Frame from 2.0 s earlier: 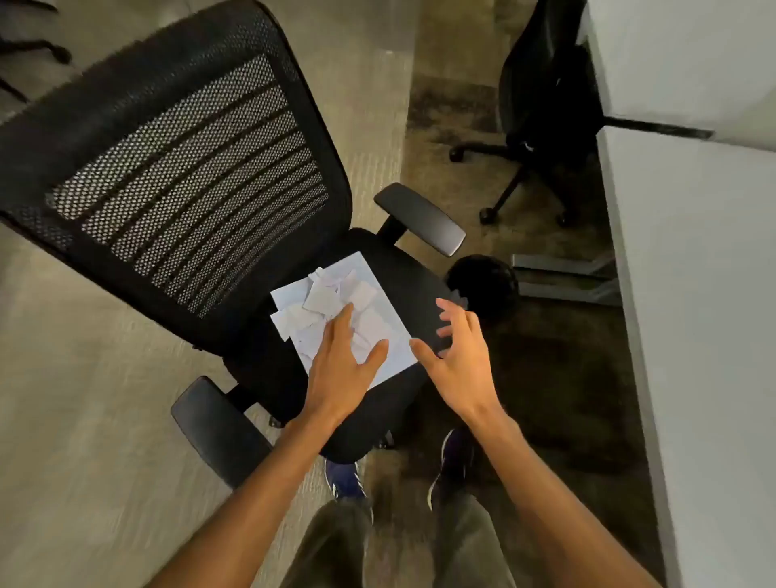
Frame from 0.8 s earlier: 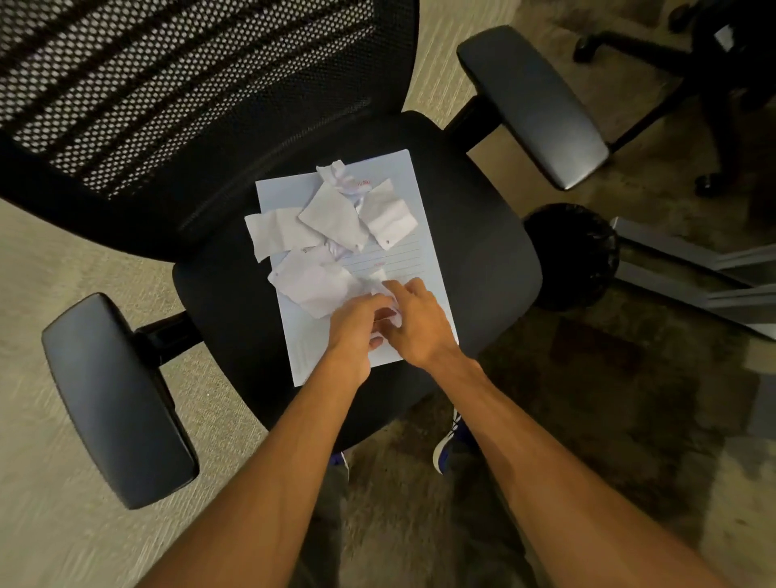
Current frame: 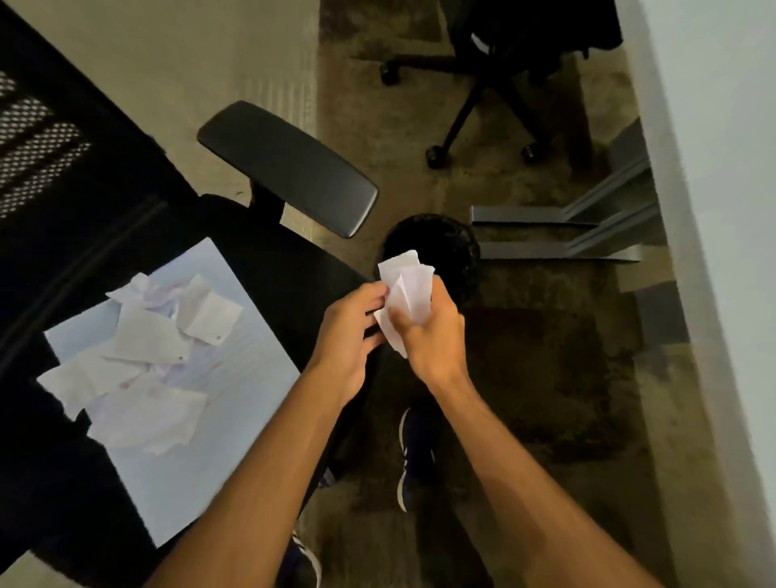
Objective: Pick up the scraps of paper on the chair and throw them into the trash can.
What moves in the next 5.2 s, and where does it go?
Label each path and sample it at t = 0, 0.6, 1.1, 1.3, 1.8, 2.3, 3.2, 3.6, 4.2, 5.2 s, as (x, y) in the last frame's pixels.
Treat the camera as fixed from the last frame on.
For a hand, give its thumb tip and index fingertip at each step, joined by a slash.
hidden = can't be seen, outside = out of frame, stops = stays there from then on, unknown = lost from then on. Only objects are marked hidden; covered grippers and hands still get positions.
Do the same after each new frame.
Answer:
white paper scraps: (405, 295) (446, 269) (419, 264) stops
white paper scraps: (131, 405) (131, 405) (131, 405) (131, 405) (131, 405) (131, 405) (173, 399) (177, 415) (179, 389) (231, 397)
left hand: (385, 292)/(403, 289) (428, 243)/(441, 257) (428, 227)/(438, 247) (425, 229)/(427, 246) (355, 270)/(359, 260) (184, 380)/(166, 369) (174, 428)/(120, 397) (162, 429)/(149, 404) (73, 357)/(22, 373) (150, 412)/(151, 394)
right hand: (391, 301)/(408, 276) (440, 270)/(455, 263) (457, 260)/(460, 272) (457, 258)/(464, 266) (399, 266)/(409, 251) (222, 368)/(244, 337) (163, 408)/(184, 380) (124, 407)/(140, 402) (146, 390)/(157, 363) (192, 400)/(212, 371)

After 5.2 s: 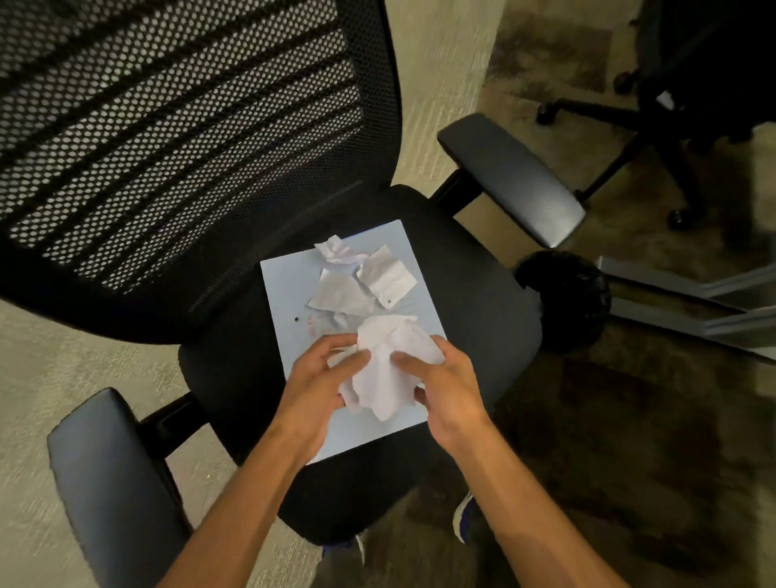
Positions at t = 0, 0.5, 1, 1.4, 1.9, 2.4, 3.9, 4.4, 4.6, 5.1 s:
white paper scraps: (386, 361) (547, 339) (565, 313) (541, 297) stops
white paper scraps: (360, 279) (360, 279) (360, 279) (360, 279) (360, 279) (360, 279) (349, 309) (370, 311) (400, 312) (533, 311)
left hand: (360, 348)/(359, 334) (564, 327)/(566, 302) (582, 289)/(565, 283) (583, 291)/(567, 280) (495, 268)/(488, 253) (344, 308)/(311, 322) (340, 289)/(345, 293) (361, 292)/(361, 295) (392, 283)/(394, 288) (551, 284)/(562, 289)
right hand: (392, 349)/(407, 331) (588, 333)/(597, 322) (592, 312)/(598, 311) (599, 316)/(598, 319) (525, 282)/(524, 274) (377, 269)/(406, 229) (336, 323)/(346, 278) (362, 319)/(380, 276) (393, 321)/(419, 283) (557, 317)/(585, 290)

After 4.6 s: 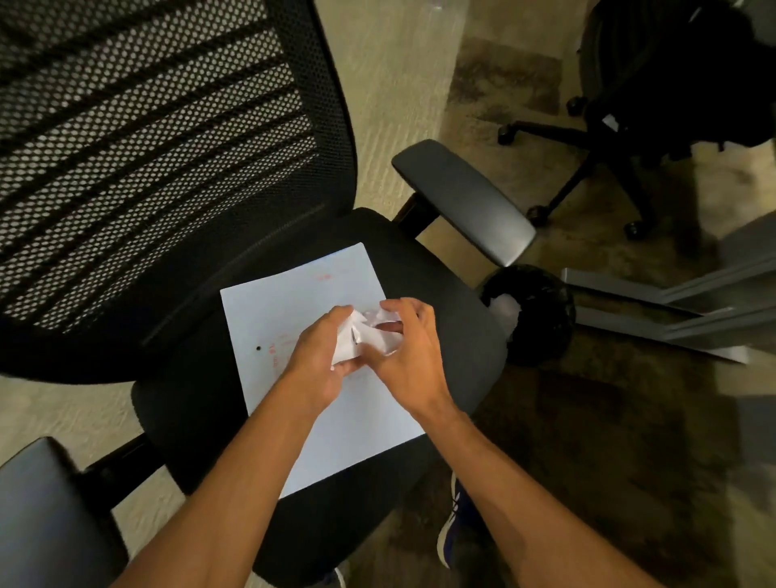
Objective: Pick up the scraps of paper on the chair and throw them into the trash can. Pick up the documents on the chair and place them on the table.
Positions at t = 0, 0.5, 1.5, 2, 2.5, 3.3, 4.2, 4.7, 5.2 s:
white paper scraps: (365, 335) (490, 329) (530, 317) (509, 315) stops
pale blue document folder with red print: (325, 366) (325, 366) (325, 366) (325, 366) (325, 366) (333, 370) outside outside outside
left hand: (350, 308)/(354, 312) (506, 302)/(517, 307) (550, 283)/(562, 302) (530, 288)/(532, 294) (345, 339)/(308, 328) (259, 388)/(253, 384) (726, 193)/(739, 163) outside outside
right hand: (353, 346)/(378, 306) (514, 335)/(540, 306) (570, 314)/(572, 305) (559, 324)/(555, 314) (404, 342)/(425, 328) (412, 369)/(417, 362) outside unknown

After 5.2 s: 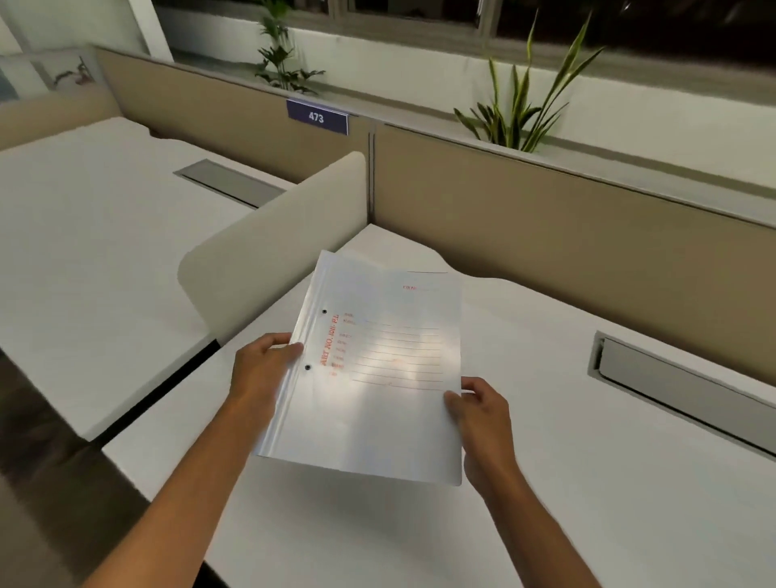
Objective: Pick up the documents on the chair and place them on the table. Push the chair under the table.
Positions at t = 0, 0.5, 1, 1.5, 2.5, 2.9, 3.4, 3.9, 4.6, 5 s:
pale blue document folder with red print: (378, 364) (461, 330) (510, 342) (520, 344) (528, 343) stops
left hand: (303, 345)/(302, 338) (407, 309)/(415, 301) (464, 313)/(463, 310) (475, 319)/(474, 315) (471, 358)/(472, 348) (451, 433)/(456, 432) outside outside unknown
right hand: (450, 401)/(443, 389) (515, 365)/(512, 353) (567, 374)/(559, 372) (572, 375)/(591, 371) (526, 388)/(532, 386) (517, 459)/(517, 466) outside outside unknown

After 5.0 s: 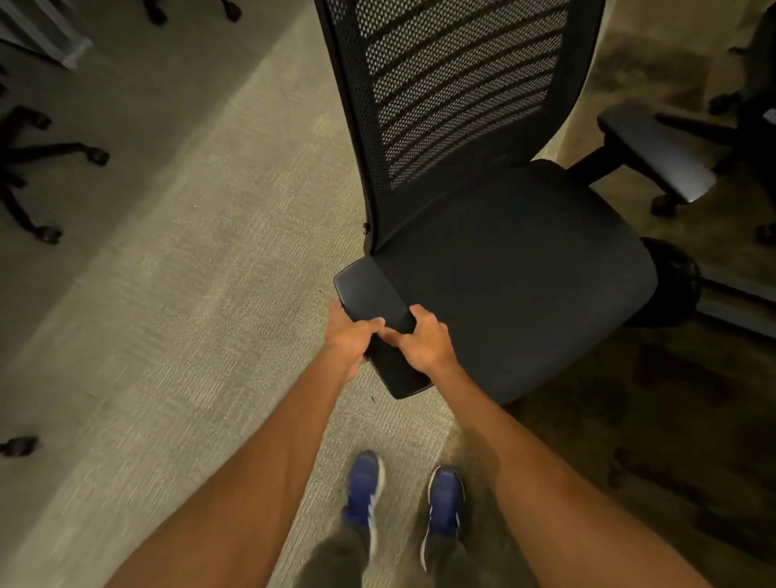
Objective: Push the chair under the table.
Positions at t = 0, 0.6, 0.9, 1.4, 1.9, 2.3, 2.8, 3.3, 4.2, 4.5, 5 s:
black mesh-back office chair: (458, 212) (443, 223) (439, 232) (438, 245) (450, 299) (458, 335) (473, 322) (463, 318) (509, 326) (570, 342) (661, 456)
left hand: (380, 322)/(359, 306) (398, 350)/(382, 333) (294, 227)/(315, 232) (337, 253)/(335, 202) (378, 366)/(385, 328) (413, 473)/(413, 484) (296, 268)/(335, 253) (408, 34)/outside (507, 84)/(555, 13) (636, 87)/outside outside
right hand: (378, 329)/(403, 320) (412, 373)/(430, 354) (449, 402)/(464, 379) (466, 442)/(486, 408) (501, 535)/(522, 488) (474, 462)/(491, 405) (257, 256)/(406, 260) (249, 243)/(418, 272) (406, 168)/(474, 305) (498, 243)/(555, 377) (772, 552)/outside

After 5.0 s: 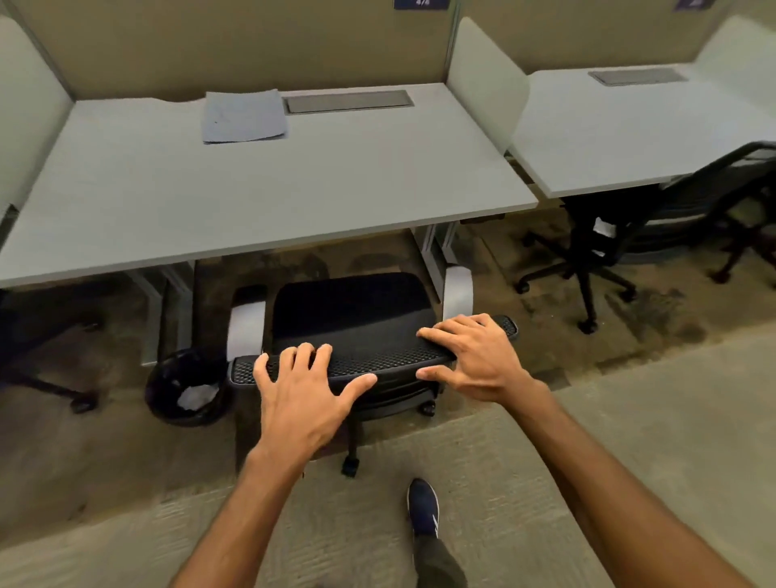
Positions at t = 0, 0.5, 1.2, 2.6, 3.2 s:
black mesh-back office chair: (361, 358) (395, 280) (375, 244) (364, 227) (369, 226)
left hand: (368, 371)/(328, 345) (384, 282)/(347, 283) (362, 235)/(329, 237) (360, 203)/(327, 206) (357, 208)/(324, 210)
right hand: (415, 365)/(422, 332) (427, 274)/(426, 256) (400, 228)/(403, 217) (390, 204)/(396, 194) (391, 205)/(402, 200)

